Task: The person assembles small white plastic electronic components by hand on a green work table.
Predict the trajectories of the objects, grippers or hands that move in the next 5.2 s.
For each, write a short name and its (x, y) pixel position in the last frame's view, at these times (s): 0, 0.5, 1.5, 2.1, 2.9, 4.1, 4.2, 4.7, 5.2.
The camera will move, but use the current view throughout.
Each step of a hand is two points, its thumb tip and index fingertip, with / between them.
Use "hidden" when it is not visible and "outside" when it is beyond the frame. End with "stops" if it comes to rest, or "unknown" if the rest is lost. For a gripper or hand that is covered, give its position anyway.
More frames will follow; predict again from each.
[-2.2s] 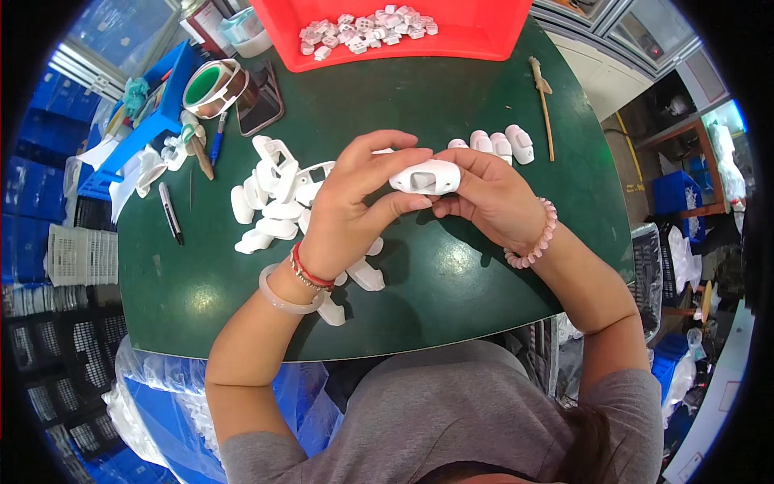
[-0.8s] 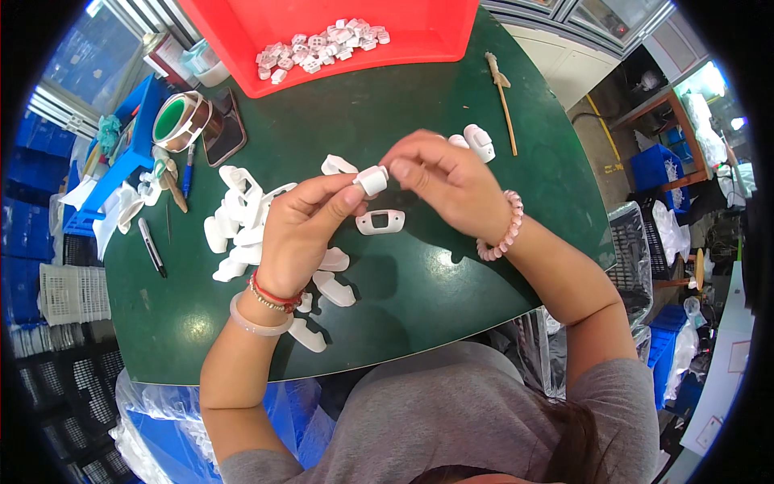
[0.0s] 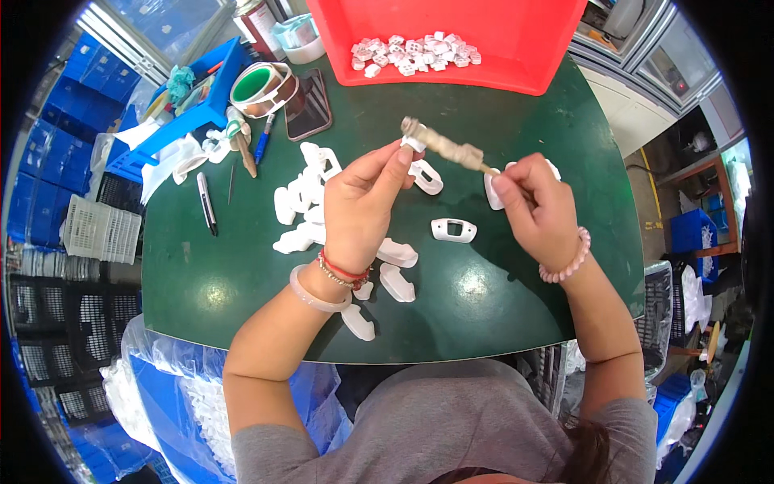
white plastic housing shell: (453, 230) (453, 230) (453, 230) (453, 230) (453, 230) (456, 194) (455, 191) (456, 179) (457, 181)
small white button insert: (412, 143) (414, 131) (404, 128) (418, 135) (464, 186) (455, 196) (454, 195) (460, 182) (459, 185)
wooden stick with wrapped tip: (478, 163) (477, 166) (491, 153) (548, 115) (559, 139) stops
left hand: (406, 154)/(411, 144) (402, 151)/(405, 138) (388, 145)/(402, 134) (397, 151)/(419, 140) (443, 187)/(453, 185) (445, 213)/(452, 179) (447, 211)/(452, 176) (442, 186)/(445, 160) (434, 182)/(434, 165)
right hand: (502, 176)/(514, 177) (500, 178)/(513, 181) (504, 172)/(515, 175) (554, 126)/(564, 133) (491, 181)/(474, 184) (487, 189)/(467, 190) (490, 185)/(467, 184) (490, 180)/(471, 178) (492, 181)/(469, 175)

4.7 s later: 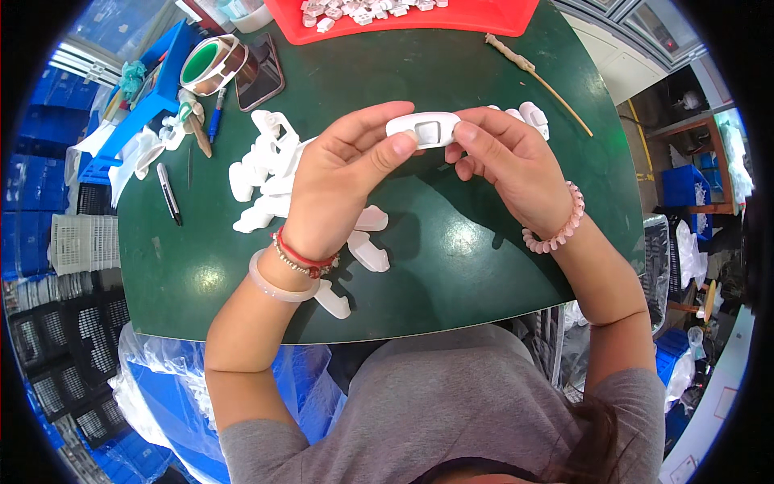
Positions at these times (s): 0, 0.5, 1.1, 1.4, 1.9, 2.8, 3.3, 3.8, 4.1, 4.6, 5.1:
white plastic housing shell: (423, 129) (425, 132) (425, 136) (426, 138) (429, 138) (428, 128) (433, 131) (428, 128) (432, 121) (494, 100) (493, 100)
small white button insert: (427, 132) (426, 135) (427, 138) (429, 141) (433, 139) (425, 129) (436, 132) (431, 133) (433, 127) (495, 102) (494, 101)
white plastic housing shell: (385, 116) (385, 116) (385, 116) (385, 116) (385, 116) (385, 116) (385, 116) (385, 116) (385, 116) (393, 138) (389, 128)
left hand: (404, 137)/(407, 109) (395, 135)/(395, 115) (403, 137)/(392, 125) (401, 140)/(389, 129) (402, 138)/(387, 126) (390, 127)/(413, 132) (398, 132)/(424, 136) (394, 131)/(417, 130) (387, 130)/(399, 127) (388, 150)/(397, 123) (387, 123)/(394, 105)
right hand: (462, 127)/(441, 127) (465, 128)/(438, 124) (464, 131)/(438, 126) (464, 131)/(437, 128) (463, 129)/(438, 137) (459, 124)/(431, 131) (460, 124)/(433, 140) (458, 132)/(431, 128) (464, 122)/(448, 121) (512, 90)/(513, 93) (454, 10)/outside

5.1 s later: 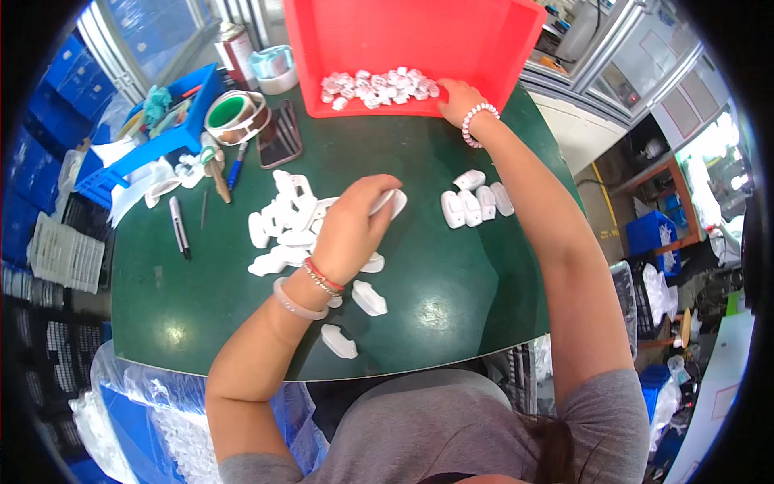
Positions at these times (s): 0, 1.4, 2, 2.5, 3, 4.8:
white plastic housing shell: (389, 201) (406, 224) (416, 215) (414, 211) (420, 219) (426, 215)
small white button insert: hidden (430, 220) (446, 204) (445, 207) (421, 220) (425, 219)
left hand: (387, 197)/(393, 183) (421, 244)/(422, 191) (422, 243)/(418, 190) (415, 229)/(417, 194) (415, 238)/(418, 204) (398, 207)/(416, 210)
right hand: (439, 98)/(443, 85) (449, 208)/(425, 215) (469, 191)/(441, 202) (460, 196)/(441, 206) (449, 211)/(428, 217) (449, 216)/(430, 217)

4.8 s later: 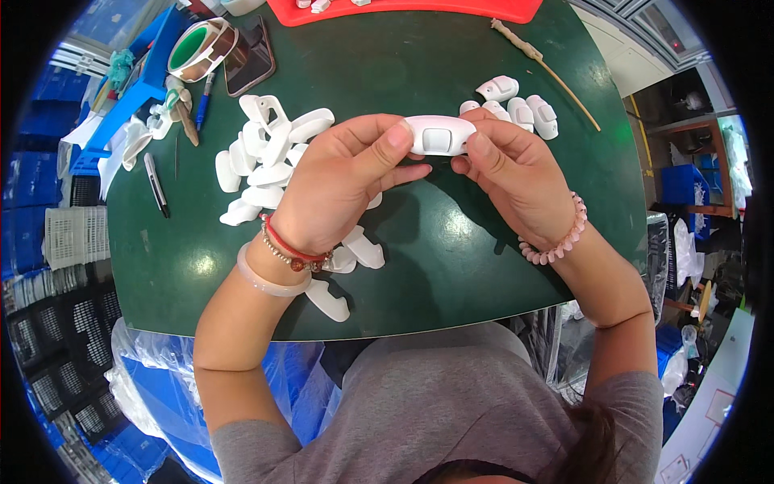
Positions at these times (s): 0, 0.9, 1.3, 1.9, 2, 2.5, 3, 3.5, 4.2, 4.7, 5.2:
wooden stick with wrapped tip: (550, 70) (550, 70) (550, 70) (550, 70) (550, 70) (550, 70) (550, 70) (550, 70) (550, 70) (514, 57) (480, 77)
white plastic housing shell: (437, 134) (437, 134) (436, 133) (436, 125) (437, 126) (435, 133) (434, 134) (432, 128) (430, 117) (380, 82) (362, 68)
small white button insert: (437, 139) (438, 139) (438, 137) (434, 132) (434, 133) (433, 138) (432, 141) (433, 131) (428, 121) (377, 81) (359, 67)
left hand: (394, 124)/(425, 126) (399, 128)/(425, 128) (397, 127)/(424, 126) (393, 122)/(418, 124) (390, 120)/(418, 120) (389, 128)/(419, 122) (395, 128)/(420, 123) (390, 117)/(427, 124) (384, 121)/(417, 120) (332, 87)/(369, 85) (316, 81)/(355, 71)
right hand: (471, 137)/(445, 136) (475, 130)/(442, 129) (475, 128)/(440, 132) (476, 131)/(446, 127) (476, 128)/(444, 123) (469, 133)/(437, 133) (465, 132)/(440, 135) (473, 121)/(437, 131) (493, 92)/(474, 93) (527, 77)/(529, 73) (498, 105)/(501, 102)

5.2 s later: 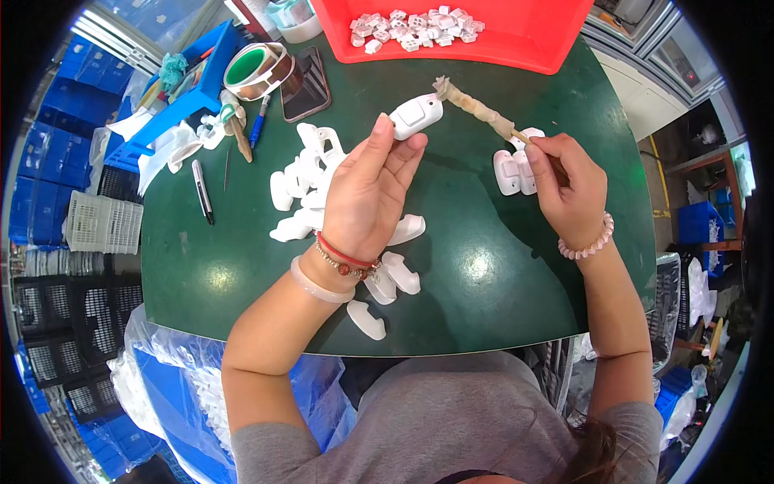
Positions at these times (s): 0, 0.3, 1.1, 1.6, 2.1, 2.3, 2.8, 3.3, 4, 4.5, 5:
wooden stick with wrapped tip: (512, 131) (515, 128) (578, 116) (579, 127) stops
white plastic housing shell: (415, 116) (415, 118) (432, 124) (489, 179) (479, 174) (478, 173) (480, 180) (564, 130) hidden hidden (553, 136)
small white button insert: (412, 115) (412, 117) (436, 129) (496, 186) (483, 181) (481, 177) (483, 182) (564, 130) hidden hidden (554, 135)
white plastic housing shell: (408, 227) (408, 227) (408, 227) (408, 227) (408, 227) (408, 227) (408, 227) (408, 227) (424, 180) (413, 164) (428, 170)
left hand: (375, 123)/(408, 118) (377, 125)/(406, 122) (397, 137)/(421, 125) (465, 194)/(472, 185) (446, 173)/(464, 174) (436, 163)/(466, 170) (436, 166)/(465, 175) (416, 148)/(424, 129) (430, 182)/(432, 157) (392, 144)/(425, 129) (397, 155)/(429, 138)
right hand: (525, 156)/(528, 153) (529, 153)/(533, 148) (581, 123)/(583, 121) (480, 205)/(489, 165) (514, 161)/(492, 166) (508, 167)/(484, 176) (510, 170)/(486, 187) (575, 116)/(574, 123) (496, 51)/(502, 42) (464, 20)/(477, 16) (494, 177)/(482, 138)

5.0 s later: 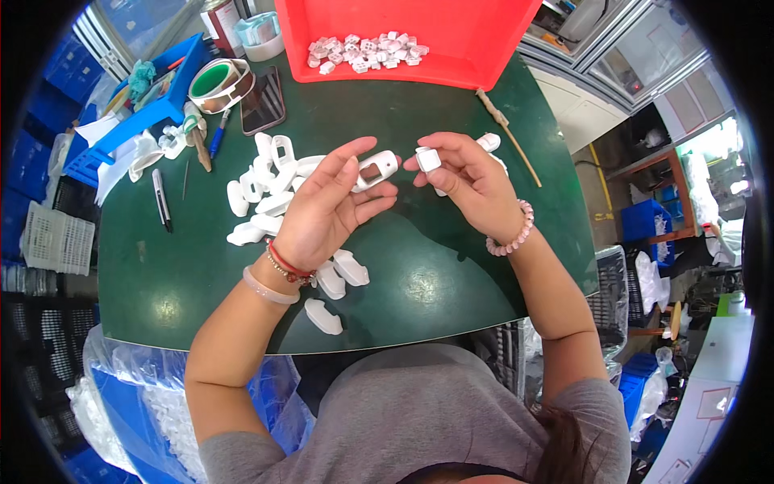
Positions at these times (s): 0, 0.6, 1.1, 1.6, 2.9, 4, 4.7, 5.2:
white plastic housing shell: (374, 171) (375, 176) (397, 198) (395, 192) (399, 188) (402, 193) (398, 185) (395, 189)
small white button insert: (428, 159) (421, 173) (397, 199) (394, 195) (402, 192) (405, 198) (399, 189) (393, 193)
left hand: (347, 159)/(375, 146) (380, 200)/(379, 156) (397, 222)/(406, 178) (392, 219)/(401, 175) (373, 185)/(393, 183) (379, 193)/(395, 192) (365, 182)/(387, 187) (371, 190)/(387, 189)
right hand: (431, 177)/(420, 145) (424, 184)/(429, 161) (425, 184)/(408, 175) (427, 180)/(403, 179) (433, 183)/(408, 185) (435, 175)/(406, 192) (424, 180)/(406, 185) (418, 188)/(402, 193)

